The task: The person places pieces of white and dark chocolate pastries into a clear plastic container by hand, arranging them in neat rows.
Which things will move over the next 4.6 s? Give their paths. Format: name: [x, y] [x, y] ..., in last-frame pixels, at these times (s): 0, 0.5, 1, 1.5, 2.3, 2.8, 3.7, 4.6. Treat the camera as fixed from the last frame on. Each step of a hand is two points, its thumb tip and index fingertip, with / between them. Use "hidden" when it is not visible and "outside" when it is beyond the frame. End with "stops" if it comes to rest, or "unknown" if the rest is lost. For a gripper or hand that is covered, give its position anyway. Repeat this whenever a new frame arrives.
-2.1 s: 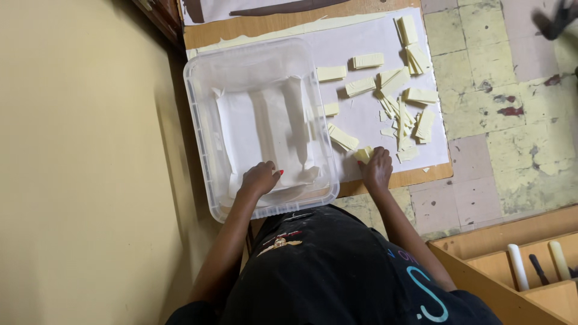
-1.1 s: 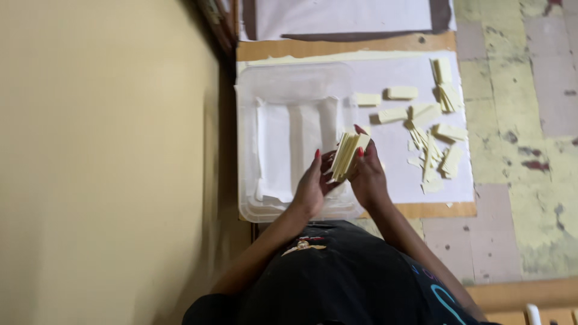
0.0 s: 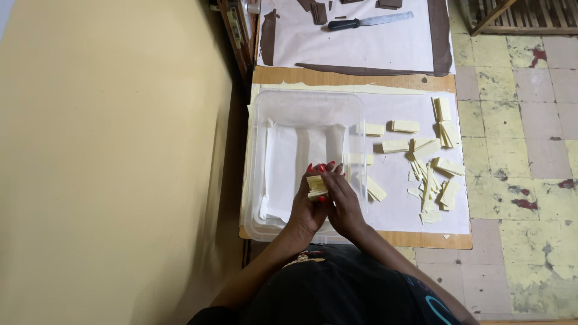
stack of white chocolate slices: [317, 186] [311, 161] [278, 136] stops
stack of white chocolate slices: [374, 189] [374, 189] [374, 189] [374, 189] [363, 184] [398, 178] [413, 187] [384, 211]
left hand: [312, 168]/[323, 166] [285, 182]/[286, 173] [260, 192]/[248, 166] [259, 190]/[248, 169] [355, 182]/[358, 163] [406, 199]/[395, 171] [422, 170]/[417, 165] [408, 214]/[400, 194]
right hand: [319, 194]/[319, 171] [312, 155]/[317, 158] [275, 134]/[286, 129] [286, 137]/[287, 132] [358, 198]/[373, 188] [383, 189]/[389, 177] [446, 196]/[444, 175] [364, 230]/[395, 175]

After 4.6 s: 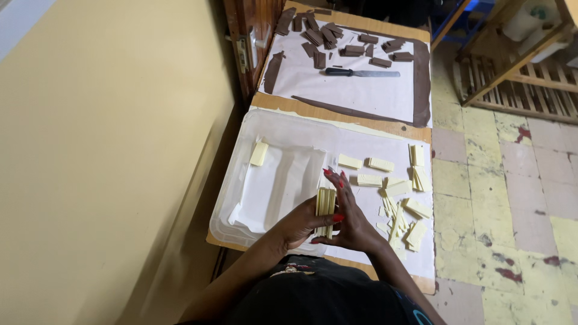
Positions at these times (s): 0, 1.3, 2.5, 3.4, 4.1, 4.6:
stack of white chocolate slices: [325, 212] [275, 152] stops
stack of white chocolate slices: [416, 235] [413, 238] [309, 216] [263, 202] [234, 213] [242, 202]
stack of white chocolate slices: [418, 209] [418, 209] [409, 207] [343, 180] [286, 161] [284, 161]
left hand: [346, 218]/[345, 202] [274, 162]/[266, 145] [310, 199]/[321, 213] [252, 185]/[266, 186] [226, 198]/[241, 199] [238, 189]/[251, 190]
right hand: [311, 235]/[336, 178] [408, 238]/[422, 246] [409, 212]/[412, 203] [345, 178]/[338, 165] [287, 158]/[293, 158] [282, 166]/[293, 157]

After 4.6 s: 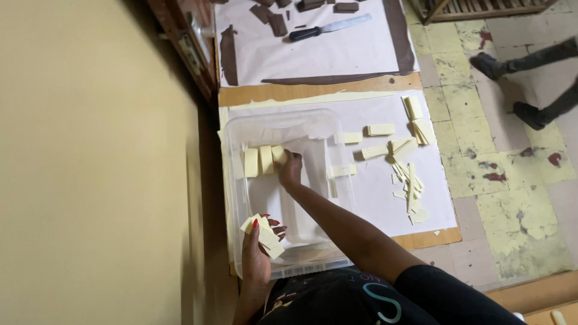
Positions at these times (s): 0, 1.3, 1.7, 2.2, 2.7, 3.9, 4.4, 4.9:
stack of white chocolate slices: [265, 236] [277, 197] [297, 153] stops
stack of white chocolate slices: [375, 152] [375, 152] [375, 152] [375, 152] [375, 152] [368, 156] [377, 144] [311, 150]
left hand: [256, 224]/[268, 216] [283, 187]/[271, 177] [273, 178]/[281, 184] [274, 155]/[272, 166] [275, 174]/[271, 178] [289, 200]/[287, 198] [295, 201]/[291, 197] [282, 208]/[280, 201]
right hand: [278, 162]/[286, 149] [284, 208]/[280, 202] [300, 153]/[305, 151] [296, 157]/[297, 154] [352, 130]/[347, 125] [369, 163]/[372, 150] [389, 141]/[375, 138] [308, 147]/[315, 146]

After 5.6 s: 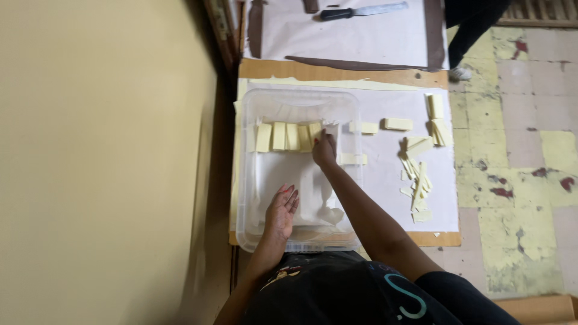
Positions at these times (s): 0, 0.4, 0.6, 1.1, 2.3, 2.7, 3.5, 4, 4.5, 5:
stack of white chocolate slices: [398, 124] [398, 124] [393, 123] [392, 126] [324, 160] [329, 158] [330, 151] [330, 145] [330, 140] [330, 140]
left hand: [286, 192]/[286, 184] [289, 198]/[289, 191] [293, 199]/[292, 191] [293, 200]/[293, 193] [294, 199]/[296, 190] [317, 177]/[316, 171] [321, 168]/[320, 169] [313, 165]/[312, 164] [308, 170]/[312, 166] [298, 163]/[297, 161]
right hand: [317, 138]/[321, 132] [390, 120]/[392, 114] [391, 127]/[395, 115] [387, 134]/[393, 121] [327, 163]/[333, 159] [331, 161]/[335, 158] [337, 150]/[341, 151] [339, 152]/[341, 156] [322, 160]/[318, 163] [317, 155]/[307, 159]

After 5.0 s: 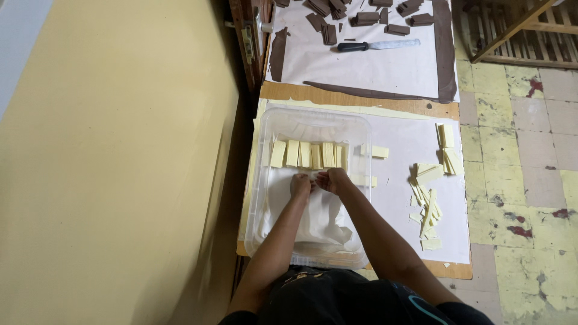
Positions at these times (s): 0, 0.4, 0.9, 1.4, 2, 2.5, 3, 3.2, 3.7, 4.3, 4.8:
stack of white chocolate slices: [364, 181] [364, 181] [364, 181] [364, 181] [368, 182] [373, 181] [351, 159] [299, 172] [277, 173] stops
left hand: [308, 176]/[308, 174] [303, 170]/[305, 172] [293, 168]/[290, 168] [288, 165]/[289, 166] [341, 202]/[339, 192] [294, 196]/[298, 187] [264, 200]/[253, 178] [262, 199]/[252, 180] [261, 200]/[253, 181] [263, 201]/[250, 185] [270, 201]/[252, 181]
right hand: [327, 170]/[318, 173] [318, 172]/[310, 173] [303, 169]/[297, 171] [348, 163]/[341, 164] [363, 180]/[365, 172] [371, 182]/[378, 179] [345, 170]/[349, 168] [297, 174]/[301, 171] [278, 180]/[287, 167] [279, 177]/[284, 165] [437, 153]/[424, 152]

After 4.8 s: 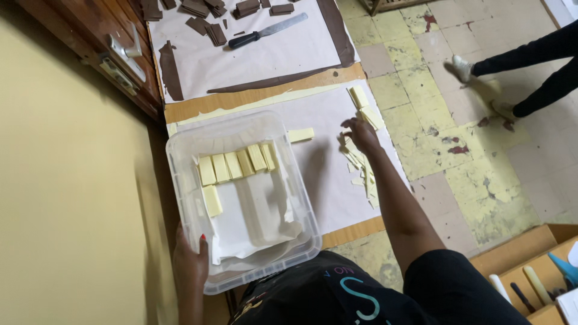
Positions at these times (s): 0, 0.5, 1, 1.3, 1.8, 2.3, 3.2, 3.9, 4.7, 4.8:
stack of white chocolate slices: [348, 139] [346, 140] [355, 131] [302, 170] [245, 219] [253, 225] [237, 203] [225, 195] stops
left hand: [202, 237]/[177, 223] [205, 241]/[180, 230] [308, 194]/[309, 181] [304, 176]/[293, 164] [262, 207]/[254, 203] [272, 220]/[246, 208] [203, 224]/[196, 216] [198, 243]/[177, 234] [202, 236]/[185, 227] [203, 236]/[185, 226]
right hand: [350, 123]/[339, 126] [350, 147]/[347, 128] [357, 130]/[352, 129] [304, 177]/[297, 153] [261, 228]/[249, 200] [268, 205]/[257, 218] [238, 208]/[242, 207] [229, 197]/[239, 192] [278, 148]/[270, 147] [300, 124]/[293, 122]

